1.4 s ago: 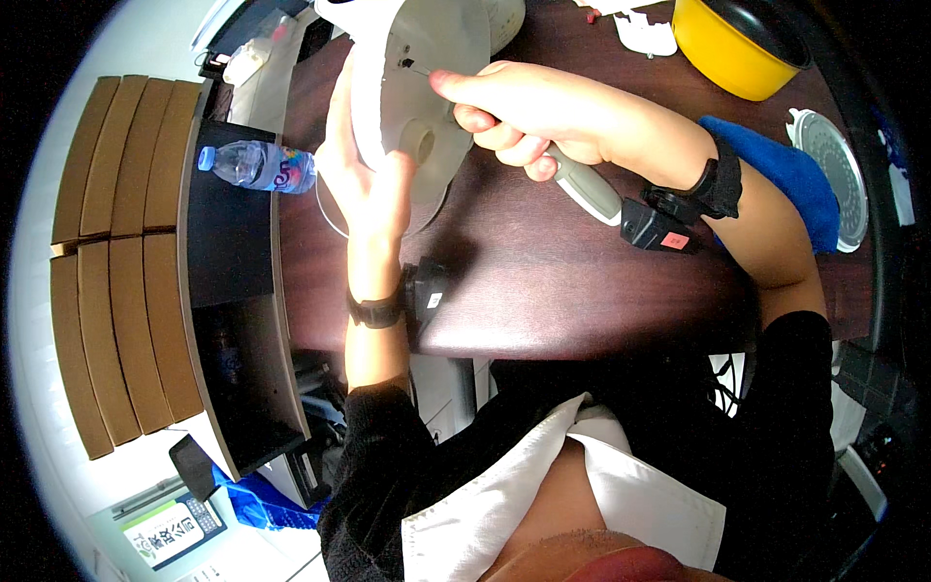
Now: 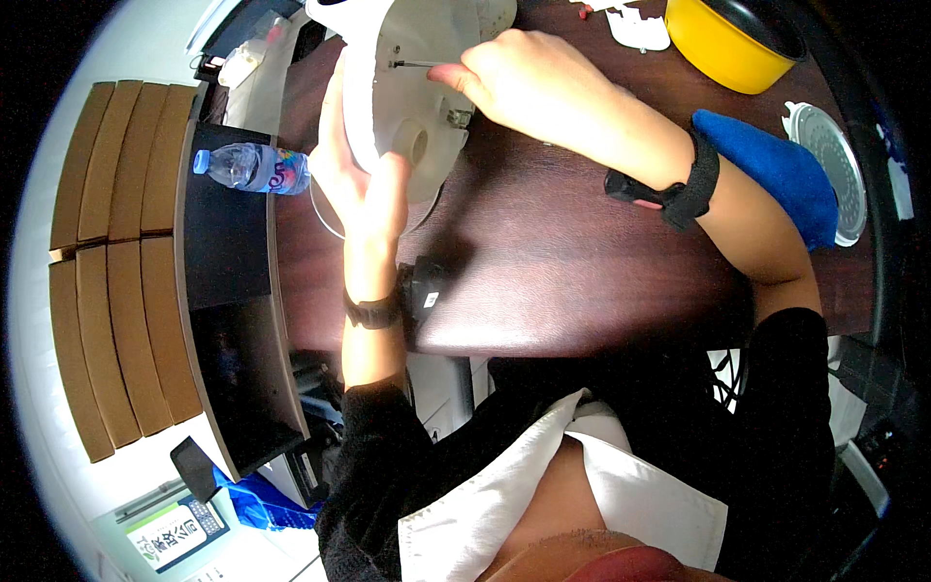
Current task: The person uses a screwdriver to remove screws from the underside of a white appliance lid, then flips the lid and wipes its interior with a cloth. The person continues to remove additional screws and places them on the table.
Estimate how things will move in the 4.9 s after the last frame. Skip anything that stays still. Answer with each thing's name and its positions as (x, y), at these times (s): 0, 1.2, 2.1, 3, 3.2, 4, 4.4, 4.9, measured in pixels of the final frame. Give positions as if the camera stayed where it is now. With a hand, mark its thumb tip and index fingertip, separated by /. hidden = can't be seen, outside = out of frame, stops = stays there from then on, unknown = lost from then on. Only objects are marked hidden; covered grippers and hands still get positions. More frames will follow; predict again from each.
gray-handled screwdriver: (502, 73) (526, 135) hidden (508, 134) (507, 138) (511, 136) (529, 57) (472, 67)
left hand: (398, 135)/(344, 58) (406, 132)/(355, 59) (393, 132)/(355, 57) (361, 144)/(342, 64) (364, 143)/(334, 73) (368, 144)/(343, 66) (364, 144)/(341, 65) (371, 141)/(345, 63)
right hand: (432, 80)/(488, 81) (430, 81)/(504, 118) (449, 18)/(516, 58) (419, 81)/(481, 124) (416, 81)/(478, 123) (416, 80)/(477, 121) (432, 72)/(479, 60) (399, 67)/(427, 68)

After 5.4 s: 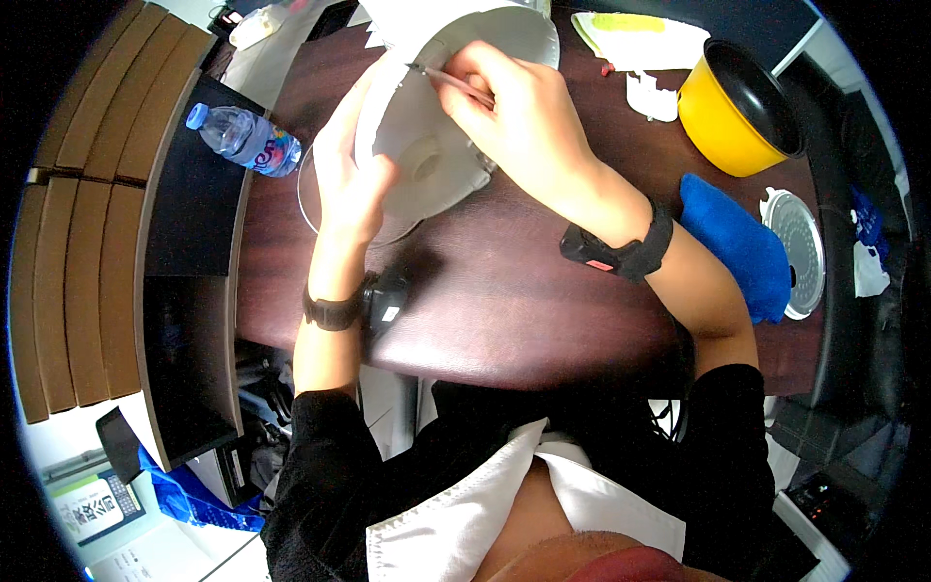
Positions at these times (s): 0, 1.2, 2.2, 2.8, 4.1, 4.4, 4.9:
white appliance lid: (448, 116) (460, 143) (496, 177) (492, 179) (488, 150) (492, 136) (495, 134)
gray-handled screwdriver: (498, 108) (505, 112) (660, 123) (595, 190) (562, 151) (594, 155) (605, 119)
left hand: (396, 155)/(391, 65) (388, 156)/(413, 89) (408, 149)/(451, 115) (422, 145)/(464, 113) (424, 104)/(422, 83) (410, 106)/(409, 67) (410, 106)/(410, 66)
right hand: (442, 92)/(458, 82) (462, 107)/(461, 86) (622, 104)/(640, 123) (545, 139)/(569, 180) (514, 129)/(538, 139) (507, 119)/(536, 132) (534, 107)/(545, 110)

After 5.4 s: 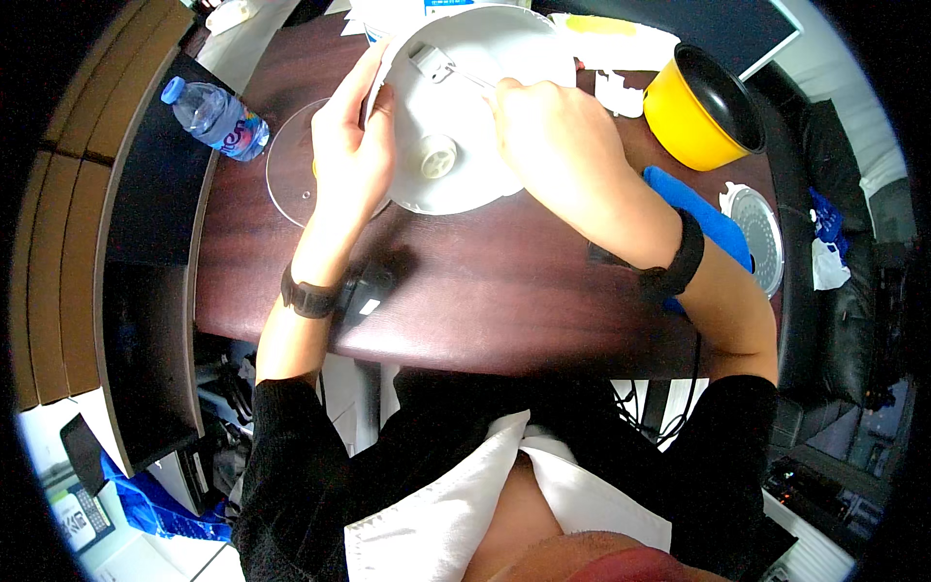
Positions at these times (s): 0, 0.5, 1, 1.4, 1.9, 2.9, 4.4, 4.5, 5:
gray-handled screwdriver: (538, 113) (584, 106) (537, 161) (519, 171) (521, 125) (489, 178) (506, 165) (507, 166) (525, 184)
right hand: (504, 109)/(514, 113) (514, 88)/(520, 81) (468, 99)/(486, 126) (473, 107)/(471, 149) (520, 78)/(492, 107) (460, 114)/(452, 148) (470, 99)/(482, 146) (470, 99)/(483, 147) (480, 106)/(496, 161)

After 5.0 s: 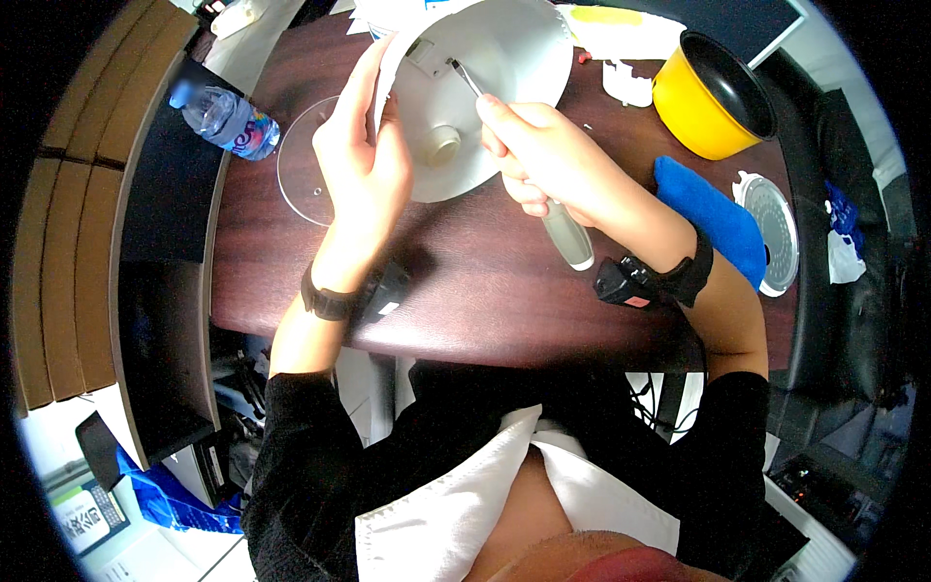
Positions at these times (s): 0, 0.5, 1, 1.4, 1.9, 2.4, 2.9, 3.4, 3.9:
white appliance lid: (471, 95) (507, 114) (510, 128) (504, 125) (501, 116) (499, 112) (508, 113) stops
gray-handled screwdriver: (529, 175) (560, 200) (558, 212) (616, 105) (571, 170) (556, 182) (549, 190) (523, 208) (498, 211)
left hand: (388, 96)/(391, 44) (422, 110)/(422, 58) (422, 141)/(424, 72) (416, 119)/(417, 70) (424, 123)/(419, 77) (422, 125)/(420, 73) (425, 120)/(423, 70) (425, 104)/(434, 57) (428, 105)/(426, 55)
right hand: (482, 99)/(500, 153) (512, 121)/(528, 176) (507, 140)/(516, 187) (542, 109)/(568, 107) (530, 120)/(557, 170) (521, 127)/(542, 176) (522, 135)/(536, 186) (504, 128)/(505, 186) (491, 125)/(492, 179)

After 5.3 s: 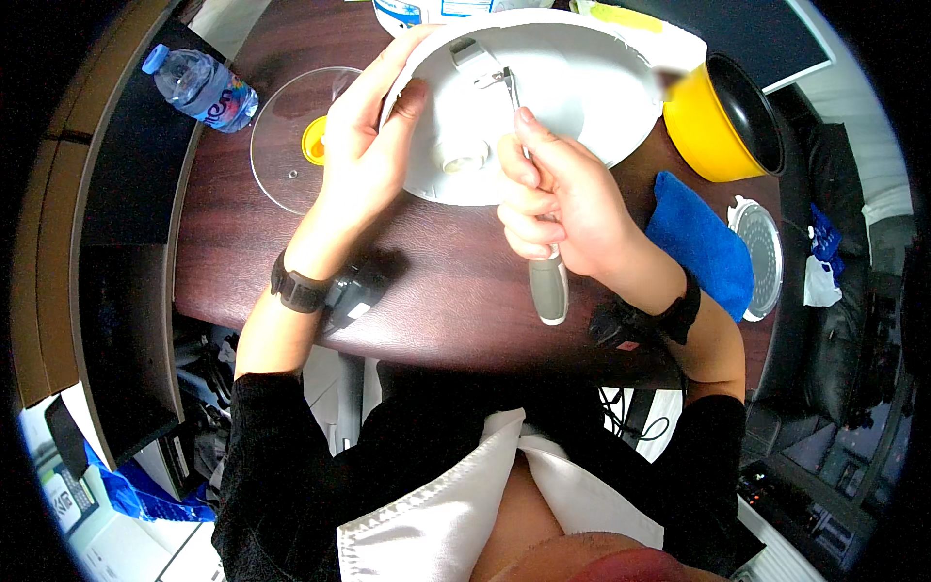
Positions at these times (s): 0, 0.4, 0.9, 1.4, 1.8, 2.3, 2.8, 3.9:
gray-handled screwdriver: (537, 212) (520, 219) (540, 201) (599, 167) (539, 208) (496, 232) (608, 136) (545, 207)
left hand: (420, 89)/(434, 33) (421, 89)/(437, 34) (428, 90)/(435, 29) (420, 88)/(434, 32) (417, 87)/(431, 30) (416, 96)/(433, 35) (414, 92)/(432, 33) (409, 105)/(440, 35)
right hand: (530, 110)/(536, 178) (520, 116)/(524, 184) (509, 113)/(517, 175) (539, 106)/(567, 154) (524, 108)/(537, 175) (504, 109)/(504, 178) (535, 110)/(568, 131) (526, 116)/(533, 184)

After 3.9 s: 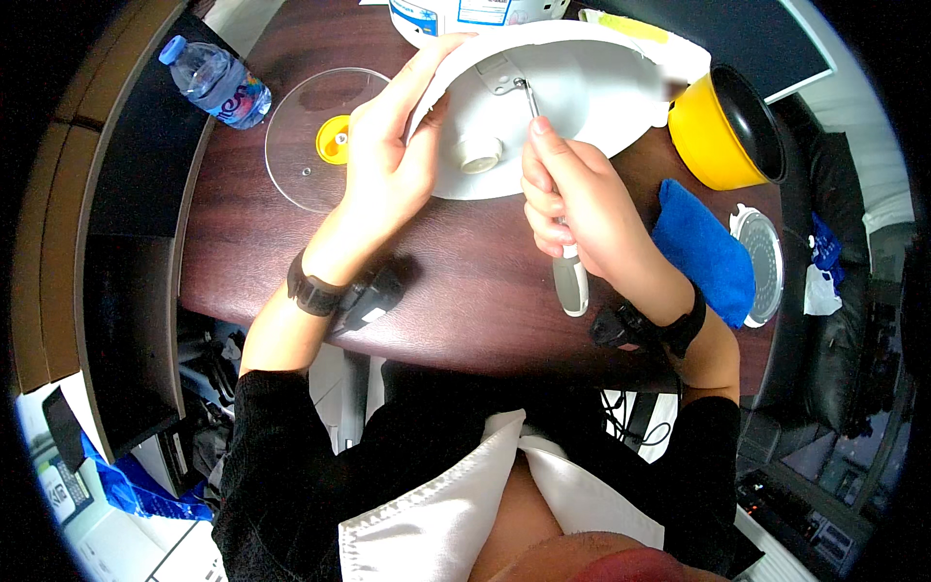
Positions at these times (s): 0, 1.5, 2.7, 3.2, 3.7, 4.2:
white appliance lid: (538, 108) (534, 108) (522, 105) (520, 131) stops
gray-handled screwdriver: (557, 210) (567, 200) (645, 167) (589, 184) (583, 195) (576, 188)
left hand: (428, 106)/(461, 40) (426, 104)/(457, 38) (424, 106)/(434, 38) (442, 103)/(447, 53) (442, 104)/(449, 51) (436, 102)/(438, 46)
right hand: (540, 122)/(546, 187) (542, 119)/(556, 182) (588, 122)/(611, 162) (543, 121)/(564, 175) (539, 117)/(562, 178) (527, 118)/(556, 177)

